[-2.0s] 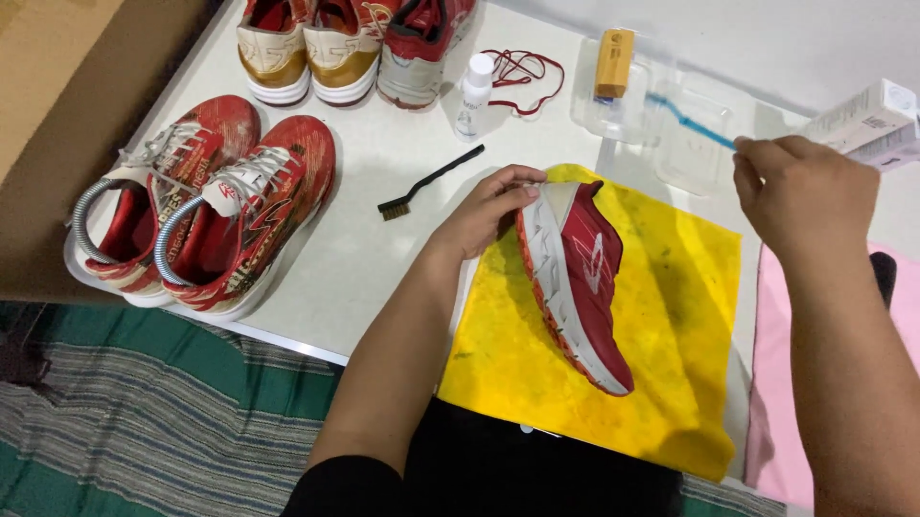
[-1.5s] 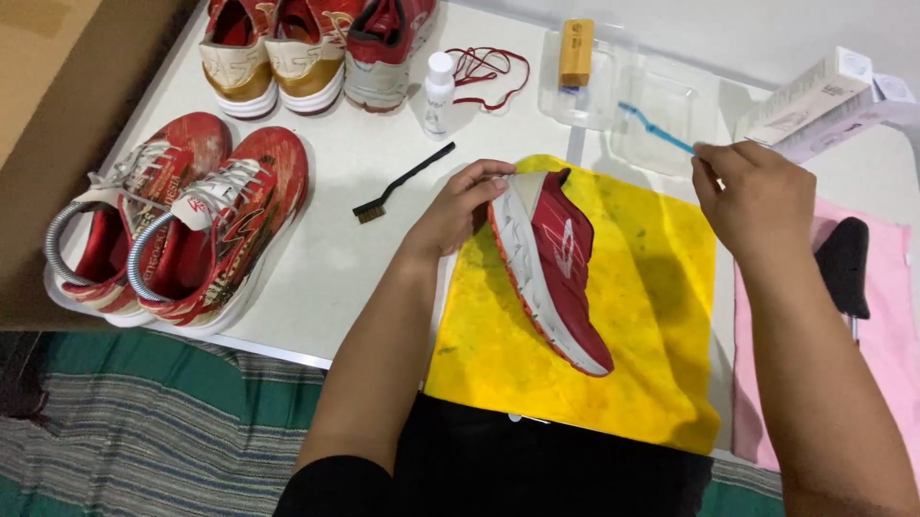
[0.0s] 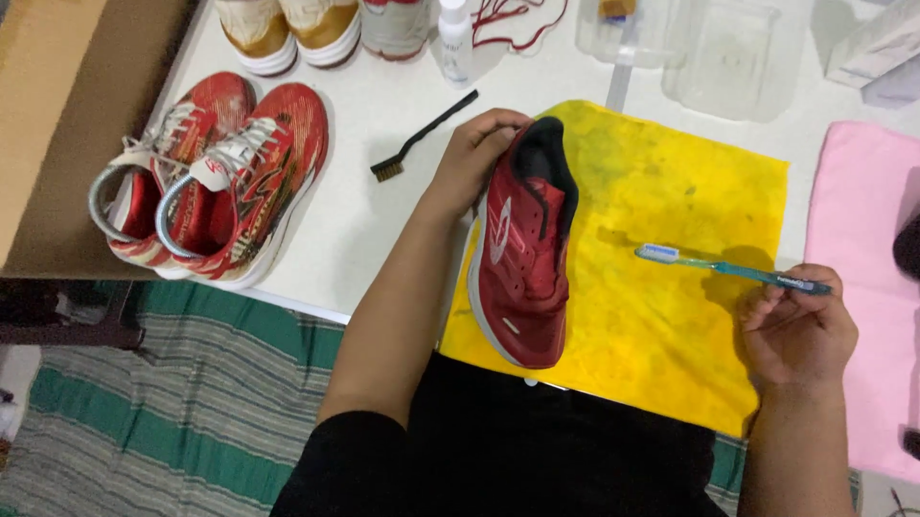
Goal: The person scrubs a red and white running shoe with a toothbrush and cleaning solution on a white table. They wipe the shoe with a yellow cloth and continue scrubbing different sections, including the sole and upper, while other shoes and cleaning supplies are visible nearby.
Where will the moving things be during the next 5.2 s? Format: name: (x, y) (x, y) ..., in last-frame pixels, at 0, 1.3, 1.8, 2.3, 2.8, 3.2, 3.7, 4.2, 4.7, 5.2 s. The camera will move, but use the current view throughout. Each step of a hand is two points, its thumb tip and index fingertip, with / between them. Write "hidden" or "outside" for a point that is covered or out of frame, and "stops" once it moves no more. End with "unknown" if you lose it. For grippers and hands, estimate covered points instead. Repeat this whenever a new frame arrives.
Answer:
red and white unlaced running shoe: (523, 241) (554, 234) (560, 262) (590, 234) (601, 236) (597, 237) (610, 205) (641, 238) (669, 305) (666, 310)
blue toothbrush: (733, 270) (798, 234) (793, 230) (792, 236) (782, 231) (779, 233) (776, 233) (810, 234) (855, 238) (847, 244)
left hand: (513, 131)/(533, 127) (512, 136)/(521, 102) (522, 152)/(540, 170) (534, 133)/(534, 163) (548, 158)/(542, 188) (535, 173)/(555, 192) (556, 209)/(543, 170) (595, 243)/(625, 229) (667, 269)/(685, 208) (744, 254)/(736, 201)
right hand: (797, 293)/(799, 280) (781, 290)/(783, 267) (775, 281)/(770, 266) (785, 279)/(771, 277) (780, 275)/(764, 271) (774, 277)/(761, 270) (773, 274)/(763, 269) (792, 277)/(783, 275) (820, 281)/(800, 281) (817, 274)/(796, 278)

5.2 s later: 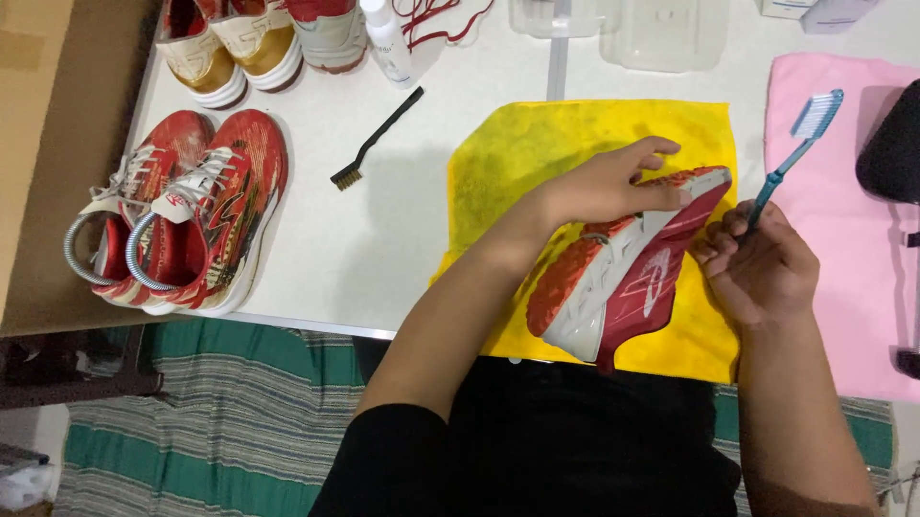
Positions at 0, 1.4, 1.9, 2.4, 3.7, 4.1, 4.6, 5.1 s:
red and white unlaced running shoe: (627, 267) (533, 139) (603, 216) (598, 231) (533, 218) (553, 221) stops
blue toothbrush: (781, 171) (762, 170) (762, 172) (754, 171) (698, 200) (654, 286) (696, 262) (695, 252)
left hand: (684, 198)/(678, 149) (443, 151)/(419, 137) (623, 343)/(602, 301) (556, 322)/(561, 306) (487, 152)/(472, 125) (523, 197)/(521, 159) (528, 206)/(530, 152) (524, 200)/(532, 153)
right hand: (759, 206)/(740, 213) (751, 214)/(736, 212) (747, 216)/(732, 212) (743, 209)/(728, 212) (723, 220)/(727, 221) (710, 291)/(702, 286) (746, 281)/(744, 279) (736, 256)/(740, 259)

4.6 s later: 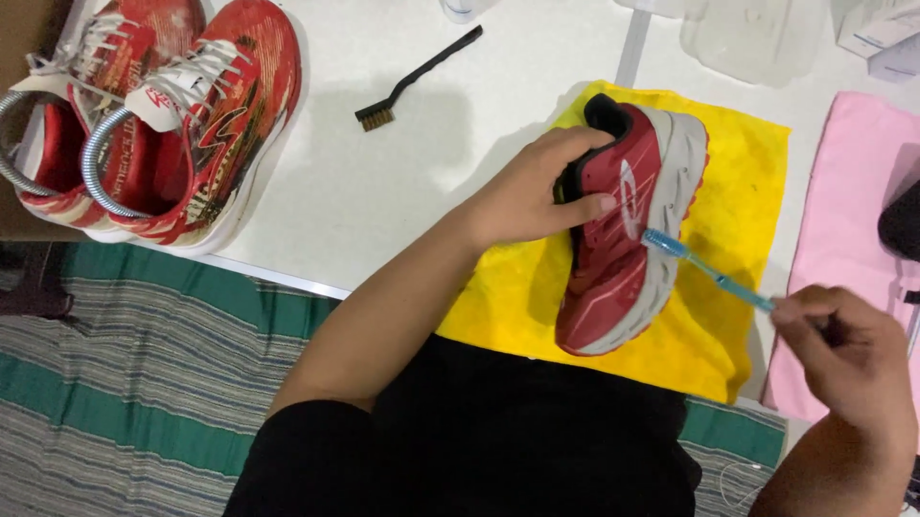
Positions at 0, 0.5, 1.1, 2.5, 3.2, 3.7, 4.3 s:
red and white unlaced running shoe: (630, 223) (629, 222) (629, 223) (652, 231) (666, 222) (639, 210) (636, 208)
blue toothbrush: (733, 286) (730, 274) (737, 230) (827, 158) (738, 200) outside outside
left hand: (614, 202)/(616, 139) (608, 194)/(614, 139) (606, 192)/(620, 142) (582, 70)/(590, 60) (635, 81)/(641, 83) (604, 79)/(623, 76) (605, 83)/(623, 79)
right hand: (781, 314)/(781, 312) (772, 287)/(775, 290) (775, 238)/(789, 254) (820, 208)/(811, 220) (757, 244)/(737, 255) (828, 5)/outside outside

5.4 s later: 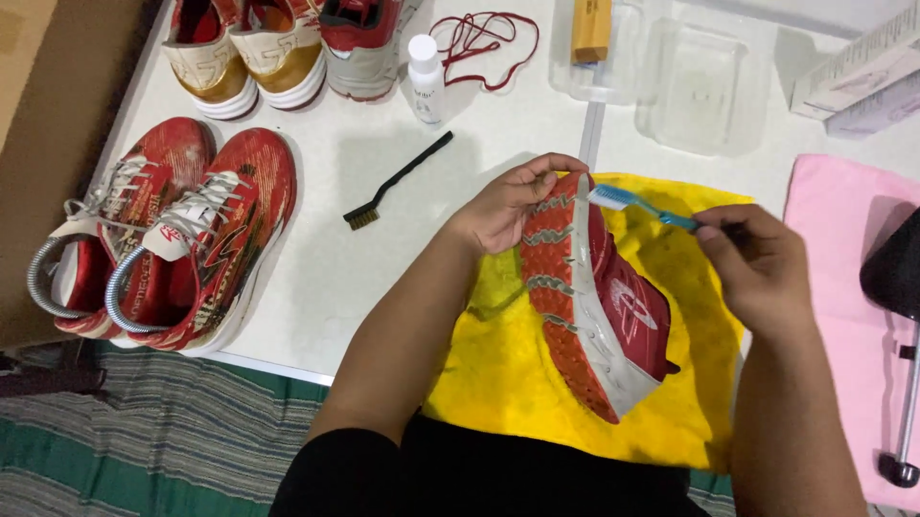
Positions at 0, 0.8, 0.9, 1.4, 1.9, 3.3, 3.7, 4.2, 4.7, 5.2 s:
blue toothbrush: (671, 218) (641, 266) (651, 241) (663, 231) (667, 246) (651, 303) (662, 286) (668, 311) (671, 328) (723, 240)
left hand: (559, 180)/(582, 168) (566, 180)/(590, 170) (569, 178)/(593, 170) (574, 191)/(594, 175) (574, 194)/(594, 174) (574, 196)/(594, 176) stops
right hand: (705, 228)/(700, 220) (670, 269)/(667, 262) (670, 247)/(671, 242) (685, 238)/(684, 235) (688, 248)/(686, 239) (693, 296)/(675, 289) (699, 280)/(693, 278) (697, 309)/(699, 313) (707, 326)/(692, 319) (818, 215)/(788, 216)

